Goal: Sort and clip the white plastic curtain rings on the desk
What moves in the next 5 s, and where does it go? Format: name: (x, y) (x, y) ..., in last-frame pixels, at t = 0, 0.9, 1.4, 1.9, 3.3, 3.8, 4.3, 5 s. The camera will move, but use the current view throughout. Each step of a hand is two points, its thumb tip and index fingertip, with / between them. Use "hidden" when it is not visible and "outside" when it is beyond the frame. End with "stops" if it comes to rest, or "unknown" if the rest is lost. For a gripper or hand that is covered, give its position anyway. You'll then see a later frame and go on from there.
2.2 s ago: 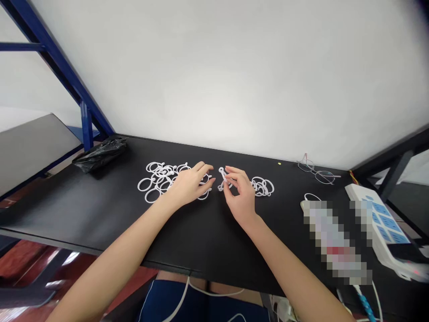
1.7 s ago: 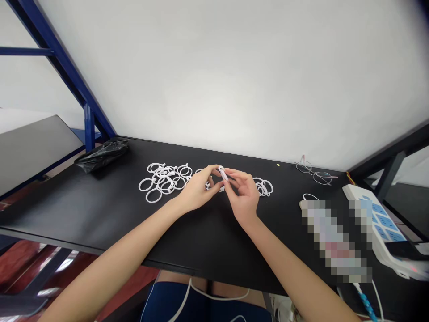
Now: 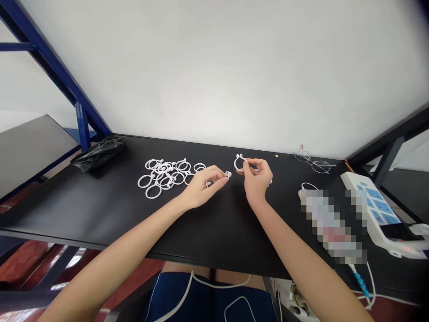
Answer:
white plastic curtain ring: (239, 164) (225, 172) (224, 171) (222, 173) (222, 173) (219, 179) (215, 180) (215, 180)
left hand: (227, 180)/(225, 188) (225, 172)/(226, 163) (227, 181)/(227, 168) (228, 184)/(226, 170) (227, 184)/(227, 172) (224, 187)/(224, 174) (219, 185)/(220, 176) (228, 196)/(228, 199)
right hand: (244, 161)/(248, 164) (226, 169)/(228, 163) (227, 168)/(225, 167) (223, 168)/(223, 168) (224, 168)/(225, 169) (241, 156)/(236, 162) stops

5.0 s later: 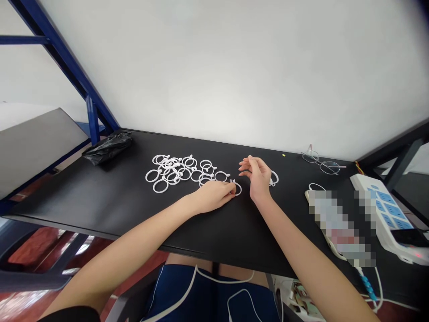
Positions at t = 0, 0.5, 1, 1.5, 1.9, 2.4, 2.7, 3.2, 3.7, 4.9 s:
white plastic curtain ring: (235, 189) (236, 173) (238, 174) (233, 172) (230, 171) (230, 169) (230, 169) (230, 169) (230, 170) (222, 175)
left hand: (234, 193)/(234, 196) (234, 183)/(234, 184) (236, 184)/(234, 182) (238, 179)/(231, 175) (235, 179)/(232, 166) (235, 178)/(232, 168) (235, 179)/(232, 170) (235, 179)/(232, 171) (235, 179)/(231, 172) (225, 181)/(226, 168)
right hand: (248, 155)/(245, 161) (237, 158)/(231, 165) (235, 161)/(233, 161) (234, 163)/(231, 160) (234, 162)/(230, 161) (233, 163)/(230, 164) (234, 163)/(231, 165) (233, 163)/(231, 165) (233, 163)/(231, 166) (243, 173)/(244, 161)

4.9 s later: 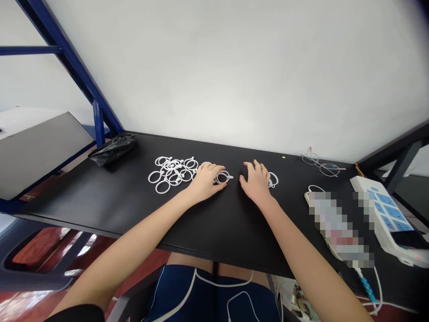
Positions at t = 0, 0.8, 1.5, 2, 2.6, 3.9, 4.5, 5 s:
white plastic curtain ring: hidden hidden (252, 168) (237, 170) (236, 171) (235, 170) (230, 168) (228, 168)
left hand: (225, 183)/(226, 171) (223, 184)/(222, 175) (223, 184)/(222, 175) (227, 183)/(226, 170) (232, 183)/(230, 179) (230, 177)/(229, 173) (228, 168)/(220, 178) (226, 168)/(218, 178)
right hand: (243, 175)/(244, 164) (248, 177)/(242, 167) (259, 164)/(254, 158) (245, 169)/(249, 158) (234, 166)/(239, 166) (231, 166)/(228, 168) (232, 169)/(227, 166) (234, 165)/(230, 166)

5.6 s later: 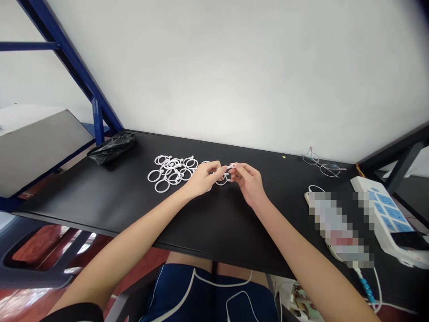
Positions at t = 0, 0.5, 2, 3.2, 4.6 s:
white plastic curtain ring: (229, 168) (229, 168) (219, 173) hidden hidden
white plastic curtain ring: hidden hidden hidden (245, 166) (233, 168)
left hand: (227, 166)/(220, 178) (227, 167)/(220, 179) (223, 178)/(217, 177) (223, 176)/(219, 175) (231, 175)/(226, 173)
right hand: (235, 164)/(232, 169) (236, 163)/(232, 167) (245, 172)/(241, 164) (248, 163)/(247, 159) (236, 165)/(240, 160)

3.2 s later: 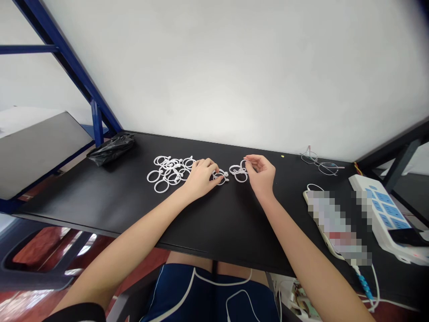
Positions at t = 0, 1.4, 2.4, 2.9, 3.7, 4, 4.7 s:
white plastic curtain ring: (244, 165) (232, 168) (226, 172) (224, 172) (227, 171) (227, 171) (214, 171)
left hand: (222, 176)/(218, 175) (230, 175)/(225, 173) (226, 166)/(227, 168) (225, 167)/(227, 172) (232, 176)/(230, 170) (231, 176)/(231, 170) (220, 172)/(220, 164)
right hand: (247, 162)/(246, 159) (235, 165)/(238, 160) (226, 172)/(224, 166) (226, 171)/(226, 168) (230, 166)/(230, 166) (231, 167)/(231, 168) (243, 164)/(243, 161)

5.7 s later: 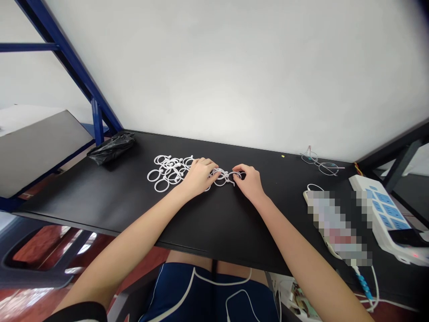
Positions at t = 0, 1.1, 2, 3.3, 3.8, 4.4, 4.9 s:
white plastic curtain ring: (239, 175) (229, 169) (224, 167) (228, 170) (226, 168) (218, 167) (218, 172)
left hand: (220, 172)/(219, 171) (231, 179)/(231, 163) (228, 174)/(227, 165) (231, 173)/(227, 181) (229, 168)/(227, 178) (223, 171)/(219, 164) (223, 176)/(218, 168)
right hand: (237, 175)/(232, 172) (229, 167)/(236, 169) (231, 167)/(229, 166) (232, 166)/(232, 171) (241, 162)/(237, 165) (239, 179)/(234, 165) (236, 175)/(232, 167)

